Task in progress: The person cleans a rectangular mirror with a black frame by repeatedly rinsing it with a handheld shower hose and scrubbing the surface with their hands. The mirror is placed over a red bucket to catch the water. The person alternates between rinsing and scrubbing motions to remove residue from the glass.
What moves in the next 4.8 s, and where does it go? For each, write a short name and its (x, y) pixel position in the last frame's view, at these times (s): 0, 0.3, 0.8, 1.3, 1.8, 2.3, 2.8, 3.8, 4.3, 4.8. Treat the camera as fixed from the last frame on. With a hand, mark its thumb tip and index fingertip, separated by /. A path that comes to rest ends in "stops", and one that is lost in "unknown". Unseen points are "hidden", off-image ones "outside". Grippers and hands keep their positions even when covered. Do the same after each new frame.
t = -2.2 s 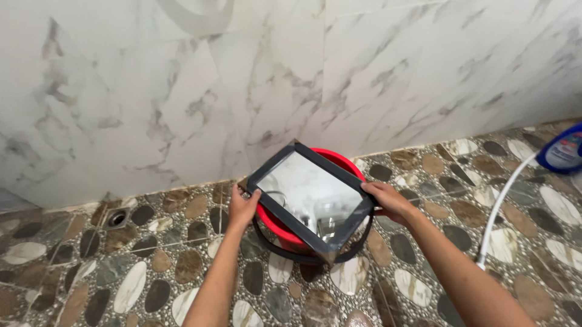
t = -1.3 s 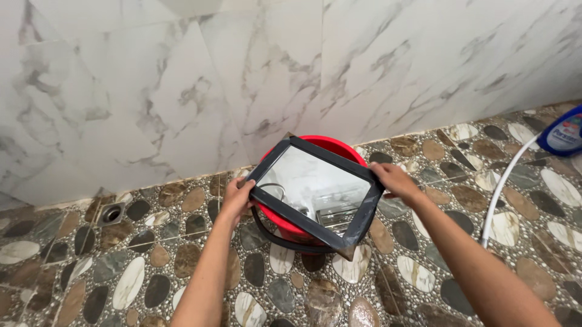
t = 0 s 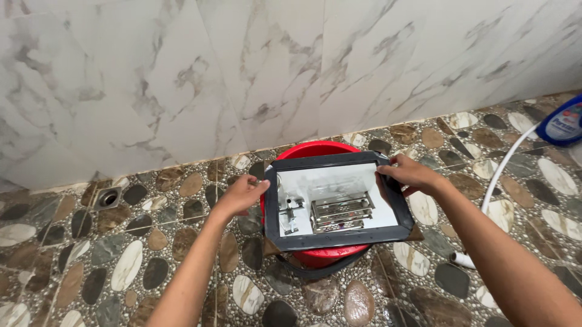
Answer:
white handheld sprayer with hose: (465, 259) (465, 259) (465, 259) (465, 259) (465, 259) (507, 232) (509, 188) (478, 182) (496, 172) (485, 170)
left hand: (267, 184)/(254, 181) (271, 188)/(255, 175) (296, 201)/(300, 190) (296, 202)/(302, 188) (296, 204)/(299, 197) (300, 210)/(305, 190) (297, 193)/(299, 180) (298, 194)/(300, 183) (329, 205)/(325, 178) (363, 208)/(365, 179)
right hand: (379, 168)/(388, 164) (379, 167)/(387, 163) (351, 196)/(345, 181) (360, 196)/(363, 195) (475, 248)/(495, 234) (463, 251)/(479, 256) (499, 192)/(498, 204) (483, 180)/(501, 148) (487, 175)/(506, 143) (487, 179)/(503, 147)

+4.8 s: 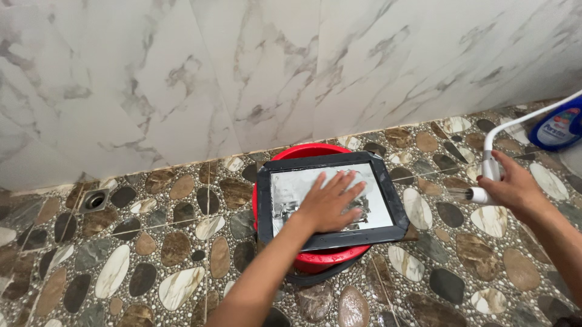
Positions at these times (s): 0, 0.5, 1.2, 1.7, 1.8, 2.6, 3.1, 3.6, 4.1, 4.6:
white handheld sprayer with hose: (489, 178) (501, 186) (510, 187) (528, 189) (531, 189) outside (542, 238) (566, 233) outside outside
left hand: (358, 211)/(361, 181) (320, 198)/(321, 175) (358, 194)/(365, 184) (360, 174)/(367, 177) (361, 176)/(369, 180) (492, 238)/(492, 232) (460, 246)/(457, 260) (463, 229)/(497, 247) (486, 235)/(486, 244) (483, 236)/(480, 246)
right hand: (480, 182)/(496, 151) (483, 188)/(498, 149) (485, 195)/(505, 158) (487, 196)/(503, 158) (487, 196)/(504, 158) (487, 238)/(508, 216) (473, 235)/(479, 225) (482, 230)/(489, 244) (442, 201)/(451, 204) (471, 205)/(468, 196)

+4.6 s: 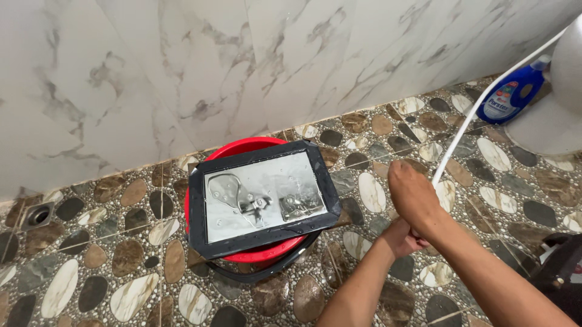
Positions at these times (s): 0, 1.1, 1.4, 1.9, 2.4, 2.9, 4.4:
white handheld sprayer with hose: (435, 184) (442, 221) stops
left hand: (423, 211)/(420, 220) (303, 297)/(312, 290) (172, 192)/(185, 173) (164, 181)/(184, 161) (164, 181)/(189, 163) (170, 178)/(195, 162) (173, 178)/(198, 162)
right hand: (401, 183)/(400, 174) (431, 214)/(436, 224) (434, 204)/(441, 218) (432, 204)/(436, 217) (432, 205)/(434, 214) (433, 208)/(437, 219) (432, 210)/(438, 216)

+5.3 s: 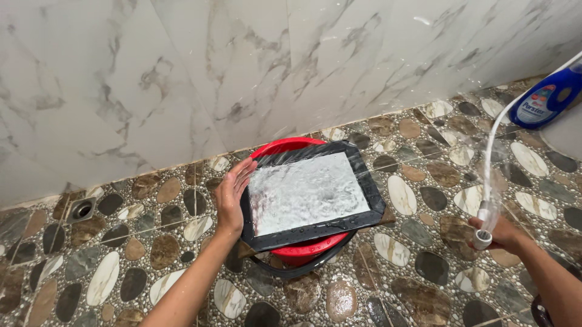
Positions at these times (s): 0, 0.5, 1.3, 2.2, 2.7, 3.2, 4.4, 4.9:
white handheld sprayer with hose: (484, 225) (482, 226) (475, 248) (419, 225) stops
left hand: (228, 172)/(248, 159) (229, 173)/(250, 160) (246, 192)/(253, 185) (250, 199)/(252, 184) (270, 204)/(270, 178) (273, 206)/(274, 177) (275, 208)/(271, 181) (270, 207)/(274, 183)
right hand: (467, 216)/(470, 218) (465, 220)/(468, 223) (459, 240)/(476, 250) (386, 161)/(382, 151) (340, 186)/(338, 159) (336, 190)/(331, 162) (337, 189)/(332, 162) (339, 201)/(334, 189)

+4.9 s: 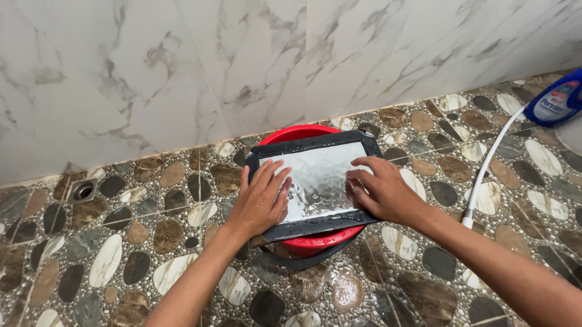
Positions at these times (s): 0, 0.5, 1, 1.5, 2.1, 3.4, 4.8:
left hand: (284, 193)/(288, 169) (336, 239)/(348, 210) (281, 206)/(287, 185) (261, 188)/(249, 158) (266, 194)/(241, 160) (259, 187)/(240, 158) (257, 187)/(244, 161)
right hand: (356, 190)/(351, 177) (361, 183)/(351, 165) (360, 188)/(351, 169) (366, 181)/(364, 152) (377, 173)/(381, 147) (386, 164)/(382, 149) (389, 185)/(375, 197)

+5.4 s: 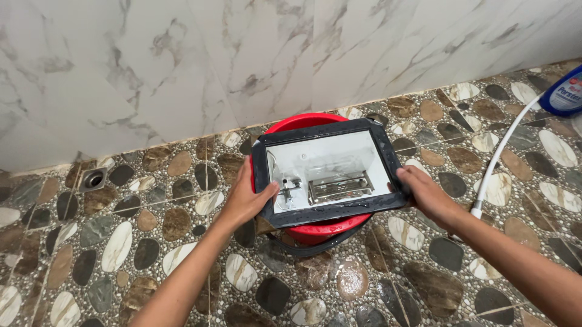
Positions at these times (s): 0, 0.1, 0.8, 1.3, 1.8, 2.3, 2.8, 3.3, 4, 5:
left hand: (277, 184)/(247, 154) (278, 185)/(249, 154) (272, 186)/(248, 154) (271, 185)/(246, 153) (262, 179)/(245, 154) (259, 180)/(245, 158) (265, 175)/(258, 148) (341, 202)/(348, 181) (285, 183)/(281, 159) (284, 184)/(282, 160)
right hand: (400, 170)/(393, 181) (397, 174)/(394, 181) (394, 174)/(391, 175) (394, 174)/(390, 169) (389, 171)/(393, 148) (397, 168)/(392, 153) (396, 173)/(394, 156) stops

